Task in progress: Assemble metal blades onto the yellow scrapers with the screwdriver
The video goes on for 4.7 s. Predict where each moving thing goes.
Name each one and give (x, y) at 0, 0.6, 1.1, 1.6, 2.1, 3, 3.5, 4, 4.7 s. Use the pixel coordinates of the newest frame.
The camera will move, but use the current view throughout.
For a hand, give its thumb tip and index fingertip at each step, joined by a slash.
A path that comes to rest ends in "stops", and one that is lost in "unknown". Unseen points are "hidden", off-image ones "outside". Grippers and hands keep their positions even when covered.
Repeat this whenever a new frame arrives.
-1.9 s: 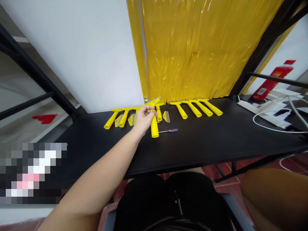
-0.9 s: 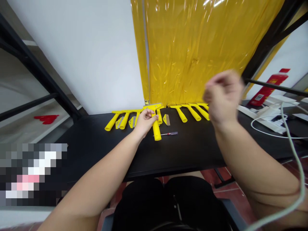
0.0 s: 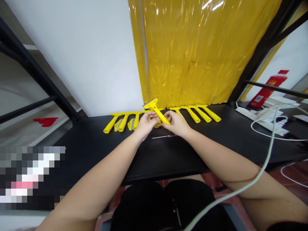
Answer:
yellow scraper: (158, 113) (169, 115) (169, 116) (169, 116) (171, 115) (167, 114) stops
yellow scraper: (158, 117) (158, 117) (158, 117) (156, 115) (158, 115) (158, 117) (158, 116) (157, 115) (141, 110)
left hand: (159, 119)/(156, 114) (158, 126)/(161, 124) (158, 127)/(161, 125) (157, 127)/(160, 123) (157, 128)/(161, 125) (158, 129)/(161, 122) (156, 129)/(158, 126) (155, 124)/(157, 122) (146, 111)/(145, 111)
right hand: (162, 125)/(164, 118) (169, 120)/(171, 115) (168, 123)/(170, 117) (171, 124)/(168, 118) (168, 123)/(168, 118) (162, 124)/(160, 117) (158, 128)/(157, 123) (159, 124)/(156, 119) (168, 119)/(165, 119)

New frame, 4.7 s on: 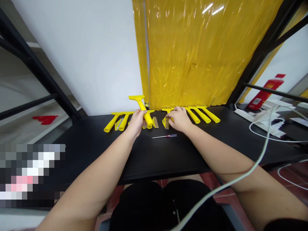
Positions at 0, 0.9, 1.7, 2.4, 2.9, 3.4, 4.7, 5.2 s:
yellow scraper: (143, 109) (146, 110) (150, 113) (150, 115) (154, 120) (155, 121) (157, 124) (158, 125)
metal blade: (167, 123) hidden (168, 134) (173, 120) (174, 118) (174, 118) (170, 121) (170, 122)
yellow clamp plate: (164, 123) (165, 133) (166, 138) stops
left hand: (147, 111)/(146, 111) (150, 113)/(148, 113) (149, 121)/(153, 116) (150, 118)/(150, 113) (153, 124)/(155, 119) (153, 126)/(156, 121) (157, 128)/(160, 124) (156, 129)/(159, 125)
right hand: (168, 119)/(165, 119) (171, 140)/(171, 139) (174, 138)/(170, 133) (169, 117)/(172, 119) (171, 118)/(172, 115) (171, 118)/(173, 115) (168, 122)/(169, 114) (168, 125)/(168, 118)

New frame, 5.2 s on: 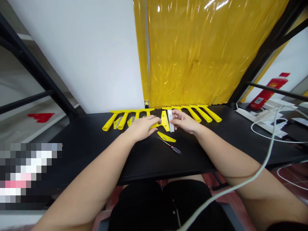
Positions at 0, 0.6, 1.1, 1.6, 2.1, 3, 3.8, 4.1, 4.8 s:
metal blade: (171, 121) (171, 122) (169, 122) (169, 122) (169, 122) (163, 120) (162, 119) (161, 119) (164, 121)
yellow clamp plate: (167, 138) (167, 138) (167, 138) (167, 138) (167, 138) (167, 138) (167, 137) (168, 136) (175, 120)
left hand: (156, 129)/(159, 124) (158, 129)/(160, 125) (158, 128)/(162, 123) (159, 129)/(168, 122) (159, 129)/(169, 121) (153, 127)/(160, 117) (152, 126)/(158, 117) (152, 126)/(158, 117) (155, 128)/(161, 119)
right hand: (169, 124)/(169, 117) (168, 124)/(169, 119) (166, 124)/(167, 121) (164, 123)/(169, 123) (165, 121)/(169, 122) (167, 134)/(168, 130) (178, 140)/(173, 136) (180, 140)/(174, 136) (174, 116)/(176, 110)

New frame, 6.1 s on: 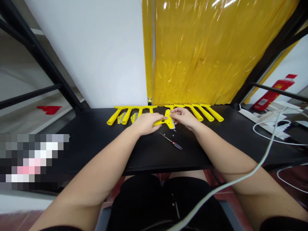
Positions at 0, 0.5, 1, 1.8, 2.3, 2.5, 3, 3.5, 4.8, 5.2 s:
metal blade: (173, 122) (174, 121) (174, 122) (173, 124) (174, 124) (174, 124) (174, 124) (173, 123) (168, 116) (168, 115)
left hand: (160, 126)/(166, 120) (162, 126)/(167, 121) (162, 126)/(168, 121) (161, 128)/(168, 122) (161, 127)/(168, 123) (161, 127)/(168, 122) (162, 127)/(170, 123) (163, 125)/(169, 124) (158, 119)/(164, 118) (157, 119)/(163, 118)
right hand: (168, 115)/(172, 113) (169, 116)/(173, 116) (169, 118)/(174, 117) (169, 118)/(173, 120) (169, 118)/(173, 120) (169, 118)/(173, 120) (169, 119)/(172, 121) (168, 120)/(172, 120) (175, 131)/(173, 131) (174, 136)/(173, 135)

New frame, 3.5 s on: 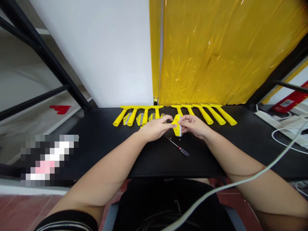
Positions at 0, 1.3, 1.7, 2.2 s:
yellow scraper: (169, 126) (167, 119) (166, 119) (170, 121)
metal blade: (180, 126) (175, 118) (175, 118) (180, 121)
yellow clamp plate: (177, 125) (172, 117) (172, 118) (177, 121)
small screw: (180, 140) (180, 140) (180, 140) (182, 120)
left hand: (169, 129)/(176, 127) (164, 122)/(171, 121) (163, 122)/(170, 120) (167, 124)/(174, 124)
right hand: (175, 123)/(180, 123) (182, 134)/(180, 135) (181, 140)/(180, 139) (180, 121)/(181, 120)

